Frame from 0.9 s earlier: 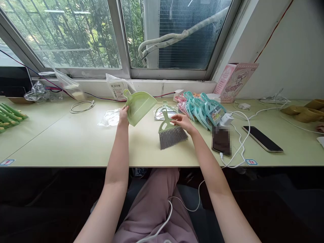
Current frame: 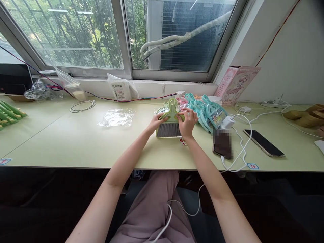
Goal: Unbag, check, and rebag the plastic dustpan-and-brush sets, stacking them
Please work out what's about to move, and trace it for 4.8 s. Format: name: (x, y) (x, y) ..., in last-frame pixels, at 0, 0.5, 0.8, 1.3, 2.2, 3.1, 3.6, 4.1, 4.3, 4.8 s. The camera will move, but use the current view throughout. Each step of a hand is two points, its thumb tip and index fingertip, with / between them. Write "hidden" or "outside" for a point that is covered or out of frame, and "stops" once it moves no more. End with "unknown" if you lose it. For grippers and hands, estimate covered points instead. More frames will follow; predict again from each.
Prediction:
green plastic dustpan: (170, 122) (172, 122) (172, 123) (165, 111) (153, 114) (154, 115) (167, 117) stops
green brush with grey bristles: (170, 124) (172, 124) (172, 125) (164, 114) (155, 116) (155, 117) (168, 119) stops
colourful label card: (183, 141) (183, 141) (183, 141) (183, 141) (185, 135) (176, 136) (175, 122) (174, 122) stops
left hand: (170, 118)/(171, 115) (171, 117)/(171, 114) (170, 118)/(171, 115) (156, 107)/(155, 108) (151, 115)/(146, 110) (151, 116)/(147, 111) (165, 120)/(162, 112) (166, 116)/(162, 114) (167, 121)/(161, 114) (167, 124)/(160, 113)
right hand: (178, 114)/(179, 113) (176, 114)/(176, 113) (176, 114)/(177, 113) (179, 113)/(179, 114) (179, 133)/(176, 124) (172, 132)/(175, 129) (176, 114)/(180, 116) (177, 119)/(179, 119) stops

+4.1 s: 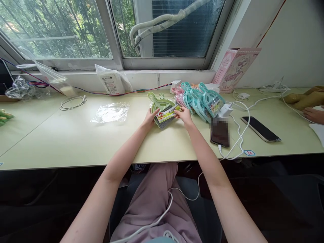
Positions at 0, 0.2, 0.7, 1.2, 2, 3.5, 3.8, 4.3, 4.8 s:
green plastic dustpan: (163, 110) (163, 110) (164, 110) (164, 111) (163, 107) (173, 104) (174, 105) (166, 112) (163, 113)
green brush with grey bristles: (164, 111) (164, 111) (164, 111) (164, 111) (164, 108) (173, 105) (175, 106) (167, 112) (164, 113)
colourful label card: (168, 114) (168, 116) (168, 117) (168, 116) (168, 113) (176, 109) (177, 109) (171, 114) (168, 115)
clear plastic bag: (110, 113) (110, 113) (110, 113) (110, 113) (110, 113) (138, 94) (139, 109) (136, 109) (142, 100)
left hand: (161, 109)/(158, 106) (163, 114)/(156, 106) (163, 117)/(155, 105) (163, 117)/(155, 105) (163, 115)/(155, 102) (138, 104)/(144, 99) (139, 118)/(147, 117) (144, 111)/(142, 104) (146, 107)/(149, 105)
right hand: (173, 110)/(175, 110) (171, 112)/(174, 111) (171, 112)/(175, 112) (172, 112)/(176, 111) (167, 112)/(170, 111) (175, 110)/(178, 109) (176, 110)/(180, 110) (171, 115)/(174, 112) (168, 116)/(169, 113)

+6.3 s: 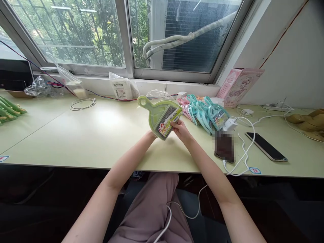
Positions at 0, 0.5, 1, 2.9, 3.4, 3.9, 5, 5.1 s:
green plastic dustpan: (164, 117) (182, 107) (185, 108) (147, 134) (147, 135) (168, 113) (174, 112) (174, 112)
green brush with grey bristles: (165, 118) (183, 109) (185, 110) (150, 134) (150, 135) (169, 114) (175, 114) (174, 114)
colourful label card: (170, 122) (184, 114) (187, 114) (158, 136) (158, 136) (173, 119) (177, 118) (177, 118)
clear plastic bag: (162, 108) (176, 100) (182, 103) (144, 136) (146, 137) (169, 113) (174, 113) (173, 113)
left hand: (168, 119)/(172, 120) (168, 113)/(170, 112) (174, 118)/(174, 123) unknown
right hand: (170, 122)/(170, 119) (184, 115)/(187, 112) (186, 117)/(190, 114) (160, 135)/(157, 129) (160, 136)/(157, 130) (173, 119)/(175, 116) (180, 118)/(181, 117) (180, 118)/(181, 117)

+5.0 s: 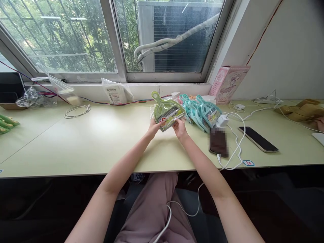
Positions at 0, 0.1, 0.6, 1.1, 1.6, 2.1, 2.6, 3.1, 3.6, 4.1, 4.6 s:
green plastic dustpan: (167, 113) (167, 113) (162, 112) (149, 116) (152, 117) (157, 117) (160, 116) (162, 120) (170, 116) (169, 115) (166, 114)
green brush with grey bristles: (168, 115) (168, 115) (163, 114) (149, 117) (153, 119) (158, 119) (160, 118) (162, 122) (170, 118) (169, 117) (166, 116)
colourful label card: (171, 119) (170, 119) (165, 118) (151, 121) (154, 123) (159, 123) (162, 122) (163, 127) (169, 121) (168, 121) (165, 119)
clear plastic bag: (167, 114) (167, 114) (162, 113) (149, 118) (153, 119) (157, 118) (160, 117) (162, 121) (169, 116) (168, 115) (165, 114)
left hand: (167, 121)/(164, 115) (167, 121)/(164, 116) (161, 120)/(159, 116) (142, 121)/(143, 118) (146, 124)/(147, 120) (151, 125)/(152, 123) (155, 125)/(156, 122) (158, 128)/(160, 124) (164, 127)/(163, 112) (161, 118)/(160, 117) (156, 116)/(149, 109)
right hand: (174, 118)/(174, 117) (174, 118)/(175, 117) (170, 118)/(169, 118) (169, 125)/(162, 115) (167, 121)/(164, 121) (170, 118)/(168, 119) (174, 116)/(172, 114) unknown

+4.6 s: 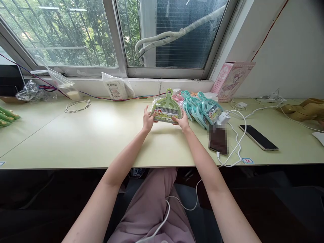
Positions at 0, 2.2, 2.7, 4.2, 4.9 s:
green plastic dustpan: (167, 111) (130, 109) (119, 114) stops
green brush with grey bristles: (167, 112) (131, 111) (119, 115) stops
colourful label card: (166, 115) (132, 113) (120, 117) stops
clear plastic bag: (166, 111) (130, 109) (119, 114) stops
green dustpan-and-brush set with label: hidden (163, 112) (163, 112) (155, 116) (155, 115)
clear plastic bag: hidden (163, 112) (163, 112) (155, 117) (155, 116)
left hand: (157, 112)/(150, 105) (120, 114)/(120, 113) (112, 116)/(102, 113) (152, 115)/(151, 113) (151, 114)/(151, 113)
right hand: (171, 115)/(180, 107) (176, 114)/(174, 114) (173, 120)/(175, 113) (162, 122)/(160, 124) (162, 121)/(161, 118)

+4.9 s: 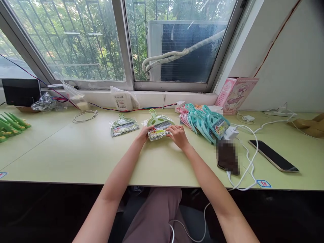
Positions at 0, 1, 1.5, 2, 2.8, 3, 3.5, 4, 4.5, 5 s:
green dustpan-and-brush set with label: (159, 127) (155, 125) (157, 128) (153, 124) (166, 125) (166, 126) (165, 129) (162, 139) (170, 130) (172, 127)
clear plastic bag: (159, 128) (155, 126) (157, 129) (153, 125) (166, 127) (166, 127) (163, 130) (157, 140) (134, 127) (128, 126)
left hand: (155, 126)/(156, 125) (150, 125)/(151, 124) (153, 127)/(154, 126) (147, 123)/(149, 123) (159, 123)/(160, 122) (153, 121)/(157, 124) (146, 119)/(148, 119) (152, 126)/(150, 126) (121, 121)/(123, 121) (114, 124)/(107, 117)
right hand: (167, 134)/(165, 131) (170, 132)/(169, 131) (162, 136)/(161, 136) (165, 134)/(160, 134) (171, 128)/(173, 128) (172, 128)/(175, 127) (170, 128)/(174, 126) (167, 135)/(168, 130) (176, 128)/(179, 125) (177, 126)/(181, 123)

